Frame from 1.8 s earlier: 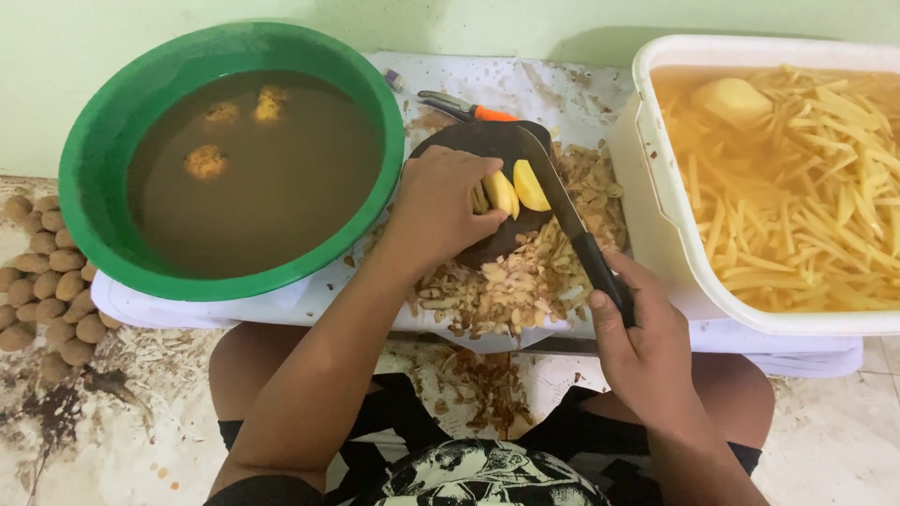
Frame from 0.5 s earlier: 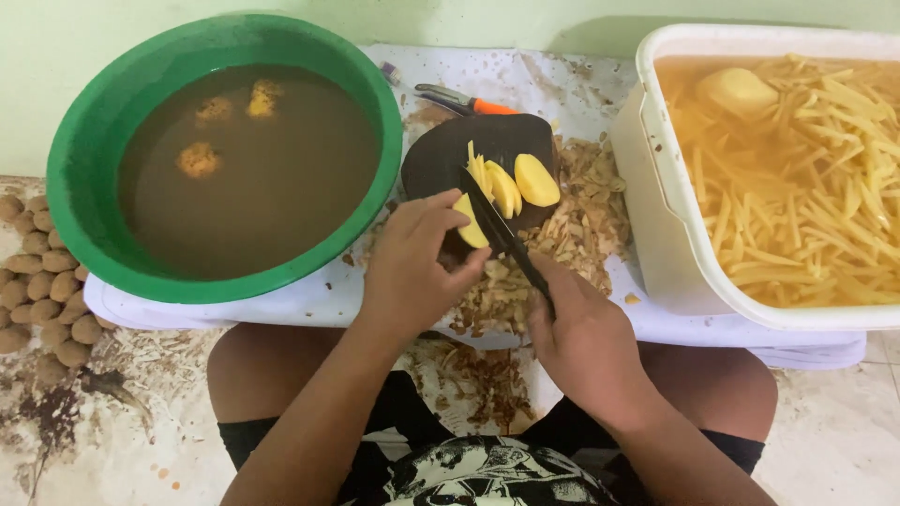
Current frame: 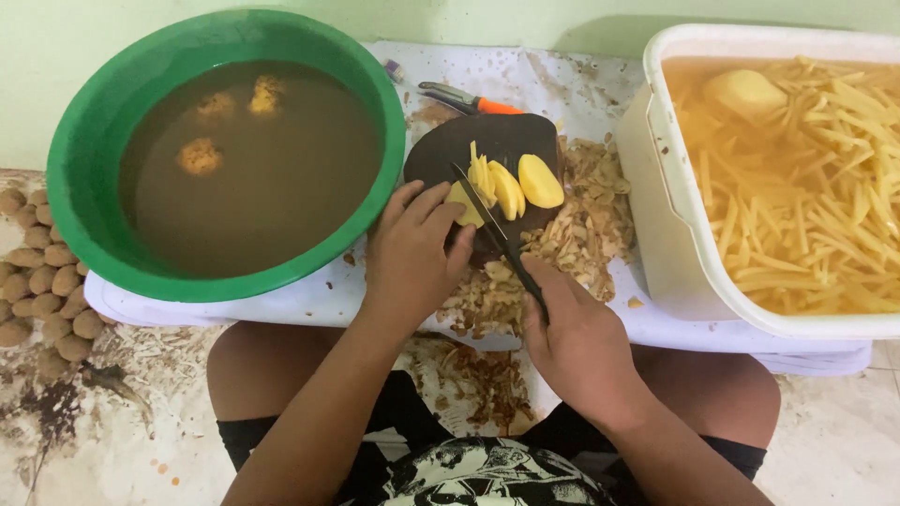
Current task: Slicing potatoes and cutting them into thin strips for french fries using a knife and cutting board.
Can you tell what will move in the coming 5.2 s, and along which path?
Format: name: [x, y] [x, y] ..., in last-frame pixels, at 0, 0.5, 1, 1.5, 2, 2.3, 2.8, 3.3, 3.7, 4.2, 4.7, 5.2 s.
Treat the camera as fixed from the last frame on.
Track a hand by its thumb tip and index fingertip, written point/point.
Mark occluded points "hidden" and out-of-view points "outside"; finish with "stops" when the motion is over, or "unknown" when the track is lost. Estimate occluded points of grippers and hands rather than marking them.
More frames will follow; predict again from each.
black-handled kitchen knife: [502, 240] [499, 245] [490, 228] [488, 233] [485, 226] [497, 241] [497, 244] [495, 240] [486, 229] [484, 235] [483, 228] [508, 212]
left hand: [472, 222]/[456, 208] [460, 232]/[454, 204] stops
right hand: [529, 297]/[525, 255] [532, 310]/[533, 262] [523, 295]/[524, 248] [528, 300]/[524, 251] [522, 288]/[520, 244] [531, 310]/[534, 263] [541, 314]/[540, 267] [534, 307]/[528, 260] [524, 293]/[523, 245] [528, 302]/[523, 254] [518, 289]/[522, 241] [546, 280]/[547, 229]

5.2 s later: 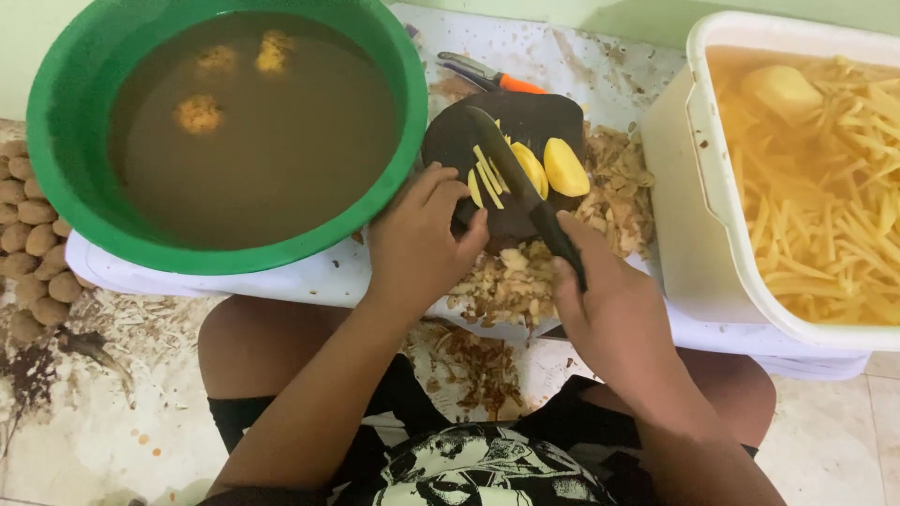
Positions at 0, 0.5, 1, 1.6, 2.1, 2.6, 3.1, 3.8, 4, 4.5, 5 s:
black-handled kitchen knife: [530, 198] [541, 198] [527, 231] [615, 206] [610, 216] [558, 242] [545, 225] [533, 232] [525, 230] [537, 222] [883, 236]
bunch of thin potato strips: [491, 171] [495, 176] [496, 164] [506, 167] [500, 178] [496, 183] [500, 184] [489, 187] [484, 179] [496, 152] [634, 142]
left hand: [474, 215]/[461, 195] [499, 204]/[497, 178] [496, 223]/[490, 166] [518, 181]/[507, 139] [471, 190]/[497, 146] [469, 178]/[482, 174] [475, 193]/[488, 175] [463, 188]/[497, 146] [460, 191]/[493, 150] [490, 171]/[509, 158] [818, 145]/[857, 155]
right hand: [565, 272]/[569, 219] [587, 270]/[569, 235] [573, 286]/[551, 255] [644, 280]/[652, 242] [646, 288]/[654, 247] [590, 317]/[595, 267] [572, 294]/[581, 247] [558, 288]/[560, 255] [550, 278]/[546, 247] [576, 269]/[558, 242] outside

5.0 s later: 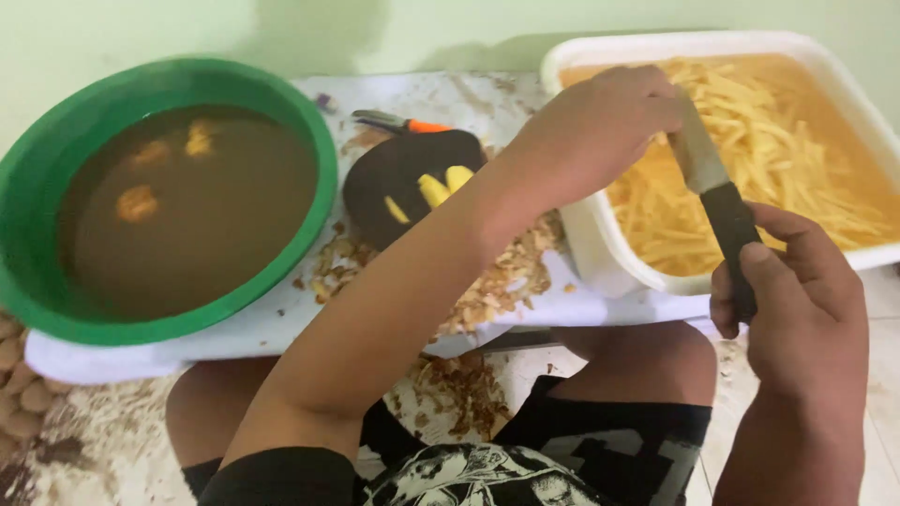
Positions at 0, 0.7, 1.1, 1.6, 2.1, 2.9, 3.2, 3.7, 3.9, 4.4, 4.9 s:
black-handled kitchen knife: [716, 197] [774, 169] [772, 166] [769, 166] [766, 171] [769, 181] [774, 180] [769, 180] [778, 181] [766, 182] [685, 200]
bunch of thin potato strips: [509, 156] [660, 119] [660, 117] hidden hidden hidden hidden hidden hidden hidden hidden
peeled potato slice: [432, 191] [432, 191] [432, 191] [432, 191] [432, 191] [432, 191] [432, 191] [432, 191] [432, 191] [435, 211] [408, 230]
left hand: [637, 133]/[671, 135] [637, 129]/[673, 107] [641, 117]/[670, 119] [642, 170]/[668, 161] [643, 146]/[632, 152] [383, 217]/[379, 222] [415, 191]/[414, 190] [568, 125]/[602, 112] [475, 160]/[483, 162] [423, 197]/[427, 203] [385, 227]/[391, 223]
right hand: [759, 256]/[745, 213] [814, 225]/[804, 192] [808, 225]/[802, 193] [807, 225]/[799, 192] [805, 230]/[798, 197] [808, 244]/[811, 201] [814, 243]/[816, 200] [813, 238]/[810, 202] [822, 244]/[824, 203] [807, 239]/[810, 200] [707, 301]/[721, 251]

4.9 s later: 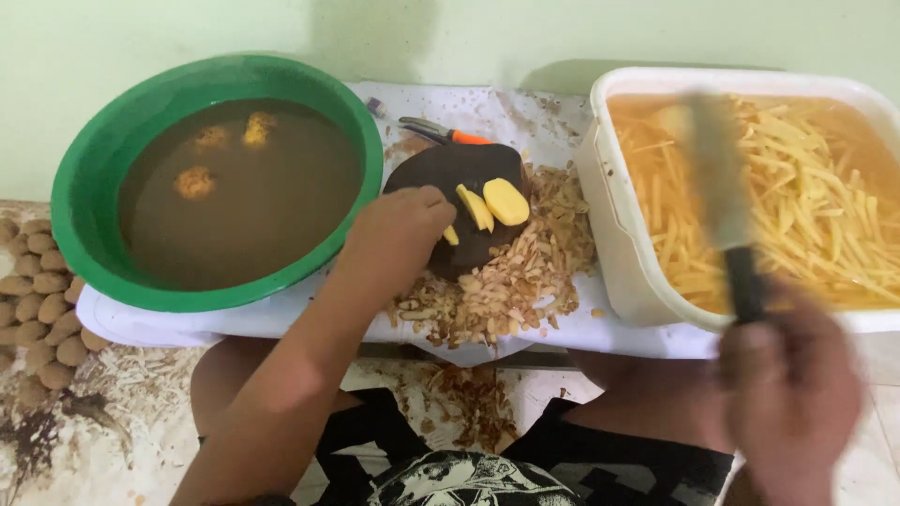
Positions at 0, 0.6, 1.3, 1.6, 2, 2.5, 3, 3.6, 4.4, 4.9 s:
black-handled kitchen knife: [734, 232] [473, 259] [474, 262] [472, 262] [471, 251] [469, 255] [464, 258] [466, 264] [459, 257] [467, 259]
peeled potato slice: [449, 233] [437, 226] stops
left hand: [429, 228]/[435, 225] [436, 253]/[433, 229] [439, 250]/[436, 231] [439, 253]/[434, 233] [440, 256]/[435, 236] [438, 252]/[434, 230] stops
right hand: [748, 336]/[767, 287] [503, 326]/[501, 280] [506, 327]/[504, 281] [501, 327]/[500, 282] [496, 324]/[494, 278] [496, 317]/[495, 275] [496, 323]/[493, 277] [495, 335]/[494, 286] [488, 317]/[485, 276] [496, 319]/[497, 278]

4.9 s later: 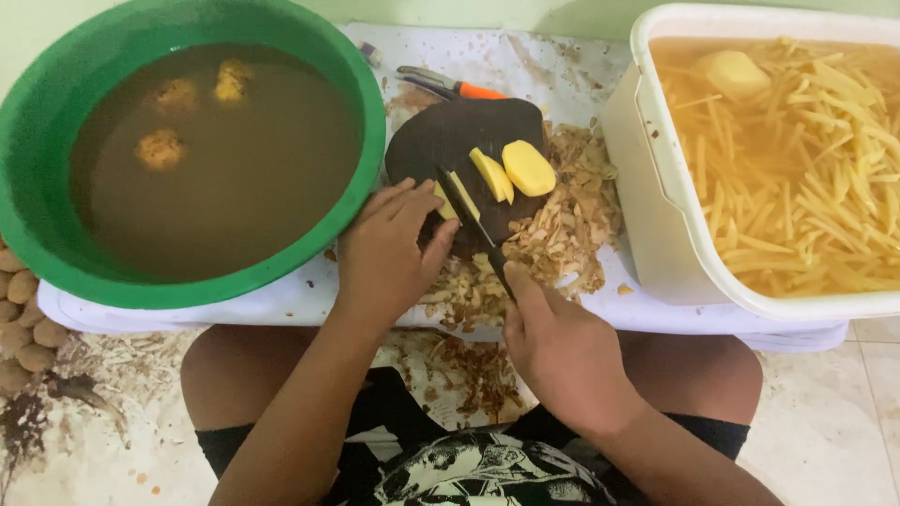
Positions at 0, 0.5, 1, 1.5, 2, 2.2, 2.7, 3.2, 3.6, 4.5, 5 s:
black-handled kitchen knife: [484, 239] [478, 241] [469, 233] [468, 234] [465, 233] [467, 225] [489, 216] [477, 233] [479, 239] [516, 217] [514, 240]
peeled potato slice: [451, 198] [452, 200] [453, 200] [455, 196] [457, 201] [463, 200] [439, 212] stops
left hand: [446, 225]/[434, 202] [441, 226]/[436, 203] [440, 226]/[434, 204] [437, 225]/[435, 210] [443, 222]/[437, 210] [447, 224]/[440, 208] [513, 259]/[511, 229] [522, 252]/[525, 240] [511, 256]/[521, 255] [428, 244]/[447, 233] [440, 228]/[439, 225]
right hand: [516, 305]/[519, 261] [515, 314]/[514, 268] [499, 308]/[500, 258] [506, 306]/[505, 259] [495, 292]/[489, 247] [500, 284]/[489, 232] [539, 283]/[520, 237] [535, 302]/[528, 243] [535, 308]/[524, 251] [565, 275]/[559, 282] [547, 289]/[542, 262]

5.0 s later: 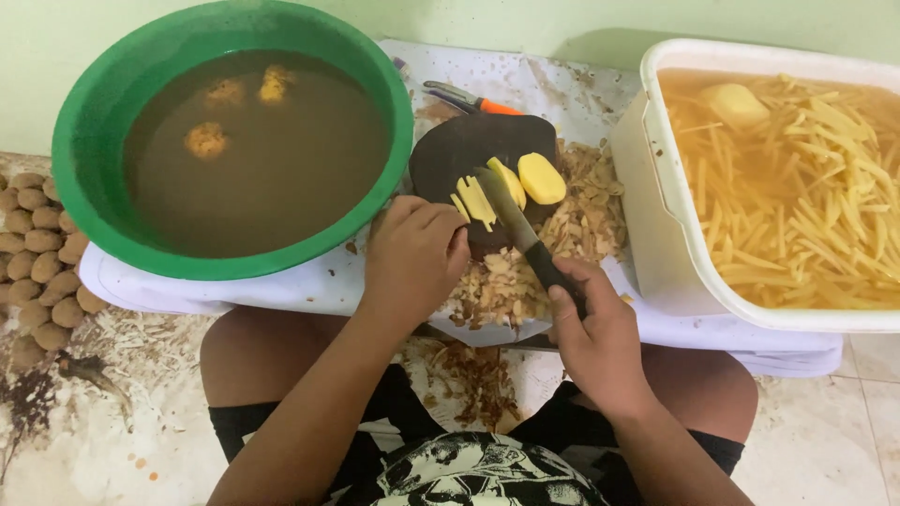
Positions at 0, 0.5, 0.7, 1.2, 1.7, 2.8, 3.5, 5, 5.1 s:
black-handled kitchen knife: [529, 243] [510, 247] [504, 250] [741, 214] [860, 209] [521, 240] [511, 247] [500, 228] [503, 231]
peeled potato slice: [474, 202] [472, 191] [472, 192] [732, 111] hidden hidden hidden hidden hidden
peeled potato slice: [503, 183] [503, 183] [503, 183] [503, 183] [511, 190] [473, 202] stops
left hand: [462, 226]/[462, 223] [466, 222]/[464, 215] [467, 223]/[467, 215] [477, 228]/[481, 210] [502, 214]/[512, 198] [466, 226]/[459, 203] [475, 227]/[460, 202] [480, 218]/[465, 199] [478, 219]/[464, 199]
right hand: [558, 290]/[555, 265] [545, 289]/[535, 265] [547, 289]/[536, 267] [762, 304]/[790, 252] [879, 286]/[893, 247] [553, 308]/[553, 264] [530, 318]/[540, 273] [519, 289]/[518, 246] [523, 293]/[523, 251]

